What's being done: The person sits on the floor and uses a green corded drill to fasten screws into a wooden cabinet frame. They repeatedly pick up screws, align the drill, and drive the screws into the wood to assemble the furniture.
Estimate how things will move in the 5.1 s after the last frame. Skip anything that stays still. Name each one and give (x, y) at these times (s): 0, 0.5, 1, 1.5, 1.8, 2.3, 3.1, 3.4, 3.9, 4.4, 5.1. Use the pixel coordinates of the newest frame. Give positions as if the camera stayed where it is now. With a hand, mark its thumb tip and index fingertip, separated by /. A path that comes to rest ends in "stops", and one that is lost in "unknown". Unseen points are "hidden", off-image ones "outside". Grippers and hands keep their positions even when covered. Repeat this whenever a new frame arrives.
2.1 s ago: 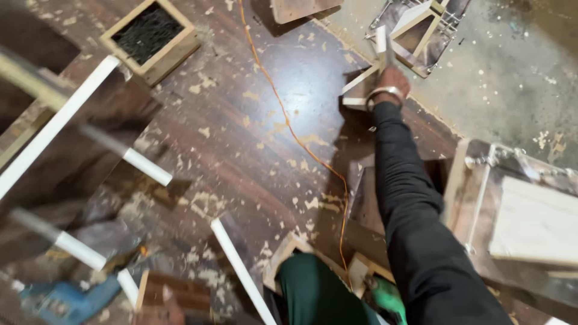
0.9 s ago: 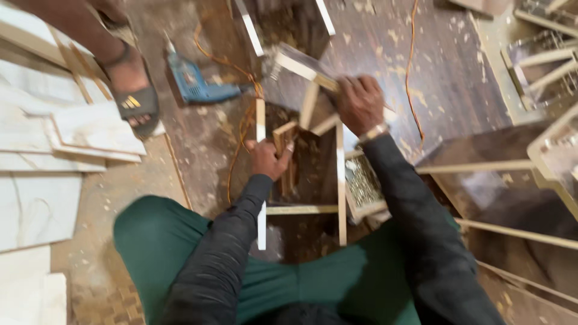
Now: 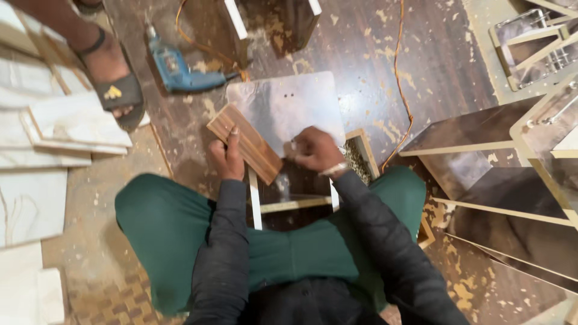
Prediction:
rounded laminate panel with supports: (291, 116) (292, 123) (297, 136) stops
small brown wooden plank: (246, 143) (246, 131) (251, 123) (253, 103) (248, 107) (254, 123) (204, 130) (237, 158) (224, 165) (207, 193) (315, 139)
large laminate cabinet frame: (275, 16) (275, 16) (275, 16) outside outside outside (375, 45) (276, 69) (324, 92) (331, 95) (310, 79)
left hand: (236, 130)/(236, 146) (237, 119)/(237, 121) (245, 123)/(243, 130) (244, 117)/(238, 117) (244, 115)/(236, 116) (244, 118)/(235, 122) (164, 120)/(179, 106) (195, 102)/(207, 96) (196, 91)/(216, 88) (197, 165)/(212, 172) (265, 115)/(272, 115)
right hand: (294, 146)/(305, 131) (314, 137)/(337, 144) (323, 61)/(348, 53) outside outside (374, 13)/(373, 12) (396, 113)/(408, 110) (357, 119)/(378, 114) (360, 132)/(363, 132) (355, 144)/(358, 149) (347, 134)/(356, 141)

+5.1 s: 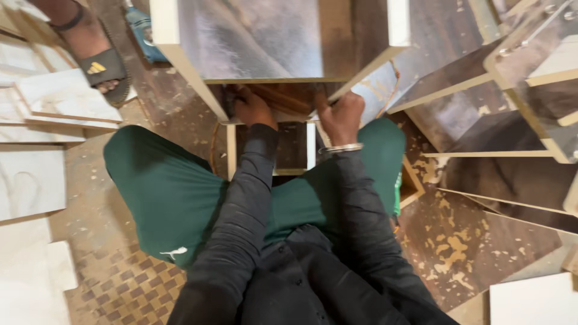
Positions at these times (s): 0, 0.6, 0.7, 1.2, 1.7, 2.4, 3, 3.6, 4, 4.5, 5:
small brown wooden plank: (283, 96) (268, 91) stops
large laminate cabinet frame: (280, 41) (277, 49) (277, 48) (285, 51) (312, 64) (342, 39) (342, 37) (276, 52) (223, 48) (227, 53) (313, 48)
left hand: (238, 81)/(248, 83) (270, 93)/(264, 104) (276, 122)/(264, 131) (233, 122)/(222, 109) (234, 125)/(230, 115) (238, 124)/(233, 104) (238, 120)/(235, 104) (233, 130)/(227, 126) (225, 131)/(219, 126) (231, 132)/(221, 127) (238, 129)/(232, 121)
right hand: (318, 92)/(328, 99) (319, 94)/(327, 92) (317, 101)/(322, 98) (308, 118)/(315, 114) (316, 120)/(322, 113) (314, 120)/(321, 103) (320, 119)/(329, 112) (311, 121)/(315, 107) (314, 124)/(317, 110) (316, 126)/(317, 118) (321, 123)/(324, 103)

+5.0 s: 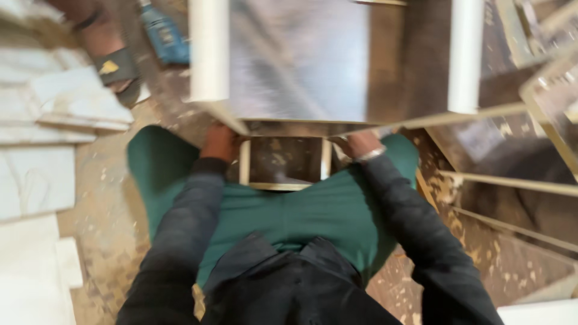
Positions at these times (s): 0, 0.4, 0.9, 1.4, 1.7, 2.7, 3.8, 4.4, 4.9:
large laminate cabinet frame: (325, 63) (356, 51) (354, 45) (327, 69) (267, 69) (299, 71) (367, 68) (273, 71) (273, 71)
left hand: (245, 138)/(241, 129) (252, 130)/(253, 113) (254, 131)/(249, 103) (247, 137)/(245, 131) (241, 137)/(236, 133) (246, 134)/(241, 129) (255, 135)/(246, 104) (338, 172)/(346, 170) (339, 161)/(349, 147)
right hand: (328, 139)/(332, 119) (337, 134)/(341, 111) (333, 134)/(340, 99) (328, 136)/(336, 123) (325, 136)/(329, 125) (327, 135)/(332, 127) (356, 137)/(369, 127) (410, 224)/(420, 220) (402, 235)/(413, 231)

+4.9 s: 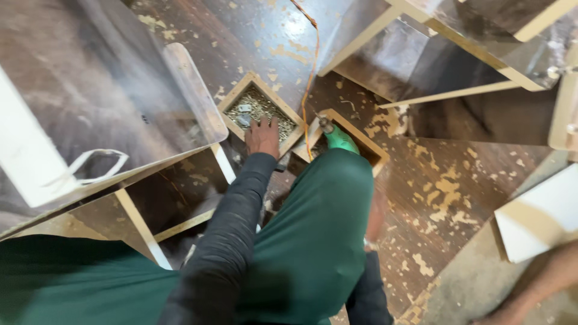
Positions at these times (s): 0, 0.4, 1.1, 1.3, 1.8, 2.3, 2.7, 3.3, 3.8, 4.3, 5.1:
green corded drill: (340, 139) (338, 136) (361, 141) (416, 197) (401, 280) (160, 306) (139, 311) outside (166, 308) (160, 319) outside
handful of screws: hidden hidden (277, 132) (272, 124) (239, 183) (206, 199) (199, 197) (192, 200) (188, 188) (182, 197) (189, 194)
left hand: (271, 142)/(274, 122) (272, 130)/(272, 119) (279, 111)/(282, 117) (282, 117)/(284, 115) (244, 175)/(256, 172) (192, 182)/(203, 177) (180, 182)/(192, 178) (168, 185)/(185, 180) (176, 180)/(181, 166) (167, 182)/(179, 171) (172, 181)/(191, 176)
right hand: (365, 192)/(376, 182) (365, 168)/(369, 166) (361, 180)/(364, 179) (386, 206)/(394, 199) (432, 276)/(438, 231) (285, 269)/(274, 223) (267, 270)/(251, 216) (235, 269)/(236, 223) (264, 261)/(270, 225) (256, 268)/(266, 228) (245, 271)/(252, 221)

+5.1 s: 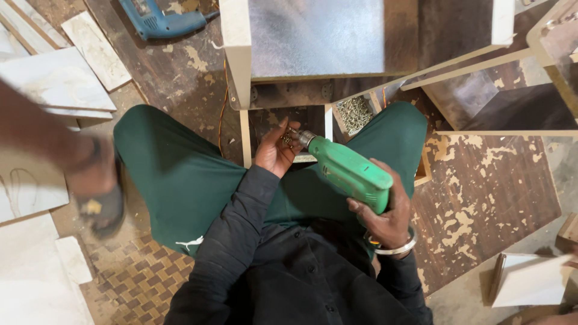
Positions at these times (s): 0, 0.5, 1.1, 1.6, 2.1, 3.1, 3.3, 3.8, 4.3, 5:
large laminate cabinet frame: (343, 41) (343, 41) (350, 39) (349, 33) (345, 18) outside outside outside outside (350, 27)
green corded drill: (352, 173) (341, 135) (309, 109) (298, 102) (286, 98) (298, 109) (297, 109) (296, 107) (295, 105) (353, 152)
handful of screws: (287, 139) hidden hidden hidden hidden hidden hidden hidden hidden (255, 136)
left hand: (281, 123)/(294, 125) (266, 144)/(255, 141) (250, 109)/(243, 77) (247, 108)/(242, 85) (249, 110)/(242, 100) (244, 115)/(244, 88) (245, 117)/(243, 88) (240, 117)/(241, 88) (245, 115)/(246, 108) (251, 122)/(261, 117)
right hand: (350, 198)/(373, 162) (342, 157)/(352, 127) (310, 132)/(320, 103) (300, 126)/(309, 76) (292, 121)/(293, 84) (307, 114)/(316, 107) (319, 110)/(307, 104) (319, 111)/(309, 102) (307, 113)/(305, 102) (354, 176)/(359, 145)

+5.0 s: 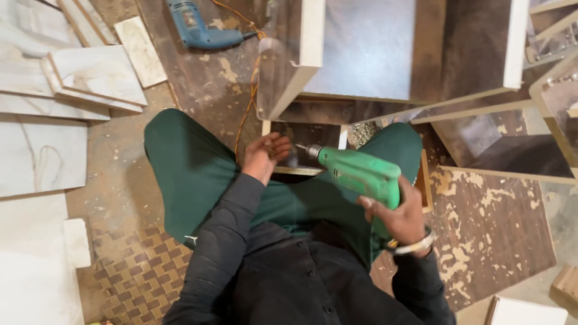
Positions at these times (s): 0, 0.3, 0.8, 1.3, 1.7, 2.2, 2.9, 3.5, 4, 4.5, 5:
large laminate cabinet frame: (384, 52) (384, 52) (384, 52) (384, 52) (384, 52) (384, 52) (355, 78) (331, 71) (327, 78) (327, 79) (329, 83)
green corded drill: (363, 176) (369, 189) (380, 198) (378, 199) (376, 198) (373, 198) (428, 206) (426, 207) (407, 190) (385, 176) (373, 165)
handful of screws: (271, 150) (293, 155) (308, 152) (303, 161) (301, 160) hidden hidden hidden hidden hidden hidden
left hand: (269, 137)/(279, 134) (297, 136)/(303, 142) (309, 133)/(324, 140) (307, 144)/(318, 149) (304, 143)/(307, 145) (308, 142)/(312, 149) (345, 134)/(331, 119) (349, 134)/(335, 120) (347, 139)/(343, 123) stops
right hand: (362, 198)/(369, 171) (367, 214)/(377, 194) (376, 222)/(385, 204) (375, 221)/(381, 203) (374, 221)/(379, 204) (371, 219)/(376, 203) (423, 224)/(423, 209) (423, 227)/(421, 212) (401, 211)/(408, 199) (377, 195)/(391, 184) (366, 181)/(391, 160)

